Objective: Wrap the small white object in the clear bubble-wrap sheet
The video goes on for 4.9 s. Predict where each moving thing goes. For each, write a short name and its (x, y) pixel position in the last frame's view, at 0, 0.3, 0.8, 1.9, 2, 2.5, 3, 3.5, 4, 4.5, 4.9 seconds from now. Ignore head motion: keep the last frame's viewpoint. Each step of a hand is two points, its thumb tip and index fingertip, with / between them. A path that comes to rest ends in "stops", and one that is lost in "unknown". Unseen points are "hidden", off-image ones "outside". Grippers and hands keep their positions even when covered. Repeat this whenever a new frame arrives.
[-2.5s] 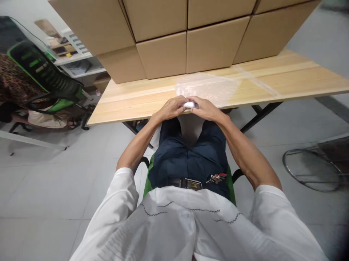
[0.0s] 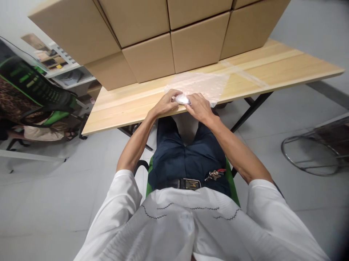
clear bubble-wrap sheet: (196, 88) (196, 88) (196, 88) (191, 87) (191, 87) (190, 86) (190, 86) (189, 86) (187, 88) (187, 90) (185, 90)
left hand: (178, 106)/(182, 95) (180, 106)/(183, 98) (180, 105)/(184, 102) (183, 96)/(179, 101) (182, 93)/(179, 99) (180, 93)/(180, 98) (185, 92)/(185, 93) (185, 93)/(182, 98) (178, 90)/(175, 98) (171, 93)/(164, 101) (159, 92)/(157, 99)
right hand: (185, 105)/(183, 100) (186, 105)/(184, 99) (184, 103)/(183, 100) (192, 94)/(193, 100) (193, 93)/(194, 98) (188, 98)/(184, 92) (188, 99)/(183, 96) (188, 94)/(186, 92) (188, 88)/(189, 92) stops

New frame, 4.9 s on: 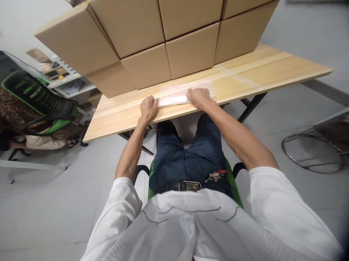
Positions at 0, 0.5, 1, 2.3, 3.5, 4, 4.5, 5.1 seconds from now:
small white oval object: (179, 99) (186, 98) (186, 95) (179, 96) (180, 92) (179, 92) (180, 95) (179, 97)
left hand: (157, 97)/(155, 104) (185, 102)/(186, 97) (183, 101)/(183, 95) (179, 100)/(178, 94) (178, 95)/(176, 92) (170, 92)/(167, 96) (170, 94)/(169, 98) (165, 97)/(166, 98)
right hand: (186, 93)/(188, 95) (188, 93)/(190, 94) (195, 88)/(193, 89) (181, 98)/(182, 96) (182, 93)/(184, 93) (185, 90)/(186, 92) (188, 89)/(190, 93) (198, 91)/(197, 92)

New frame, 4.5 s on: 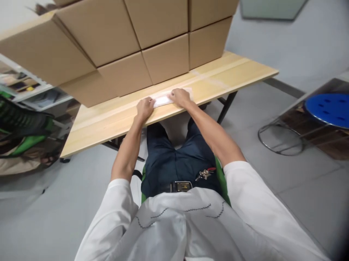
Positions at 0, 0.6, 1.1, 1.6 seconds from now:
left hand: (154, 100)/(153, 103) (149, 103)/(150, 103) (150, 101)/(148, 103) (156, 99)/(150, 92)
right hand: (169, 94)/(173, 98) (178, 95)/(179, 96) (183, 94)/(180, 95) (182, 95)/(180, 96)

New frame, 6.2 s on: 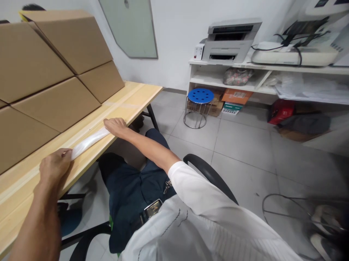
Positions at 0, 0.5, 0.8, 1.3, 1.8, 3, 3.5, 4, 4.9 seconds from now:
clear bubble-wrap sheet: (92, 140) (99, 139) (98, 141) (102, 140) (106, 136) (105, 137) (105, 137) (105, 138) (93, 149)
strip of clear tape: (121, 105) (121, 105) (121, 105) (121, 105) (121, 105) (121, 105) (121, 105) (120, 111) (72, 137)
left hand: (68, 150)/(70, 153) (69, 156)/(73, 155) (60, 153)/(62, 152) (109, 139)/(105, 132) (104, 141)/(100, 135) (98, 150)/(92, 148) (95, 152)/(88, 146) (92, 154)/(90, 149) (92, 160)/(93, 154)
right hand: (110, 125)/(107, 125) (115, 123)/(115, 123) (116, 123)/(117, 123) (115, 124)/(117, 123) (119, 117)/(122, 120) (116, 131)/(116, 125) (131, 111)/(133, 111) (134, 116)/(133, 118) (90, 141)/(74, 136)

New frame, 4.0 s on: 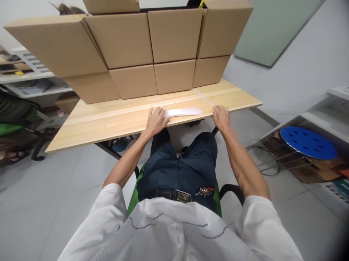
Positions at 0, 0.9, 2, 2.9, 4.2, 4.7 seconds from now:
clear bubble-wrap sheet: (178, 112) (171, 115) (170, 114) (170, 114) (180, 111) (180, 111)
strip of clear tape: (206, 99) (174, 99) (166, 109) (172, 108) (176, 124) (176, 125)
left hand: (167, 117)/(167, 113) (171, 122)/(170, 119) (145, 95)/(155, 100) (172, 88)/(173, 99) (179, 116)/(175, 110) (182, 117)/(173, 113)
right hand: (214, 110)/(209, 111) (180, 108)/(173, 99) (188, 114)/(184, 114) (178, 120)/(178, 126) (169, 125)/(171, 129) (170, 128)/(171, 132)

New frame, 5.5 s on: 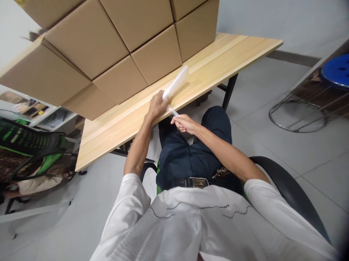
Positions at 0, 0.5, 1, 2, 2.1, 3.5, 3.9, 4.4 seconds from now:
clear bubble-wrap sheet: (172, 87) (165, 85) (167, 82) (191, 119) (189, 116) (169, 92) (163, 90) (164, 79)
strip of clear tape: (172, 111) (170, 106) (172, 105) (182, 112) (181, 110) (167, 110) (161, 108) hidden
left hand: (169, 97)/(168, 97) (163, 84)/(163, 94) (156, 81)/(167, 97) (182, 125)/(187, 109) unknown
right hand: (172, 117)/(173, 123) (171, 107)/(175, 117) (175, 101)/(177, 109) (179, 113)/(186, 113) (178, 109)/(186, 108) (165, 102)/(156, 91) (169, 108)/(164, 92) (181, 111)/(178, 104)

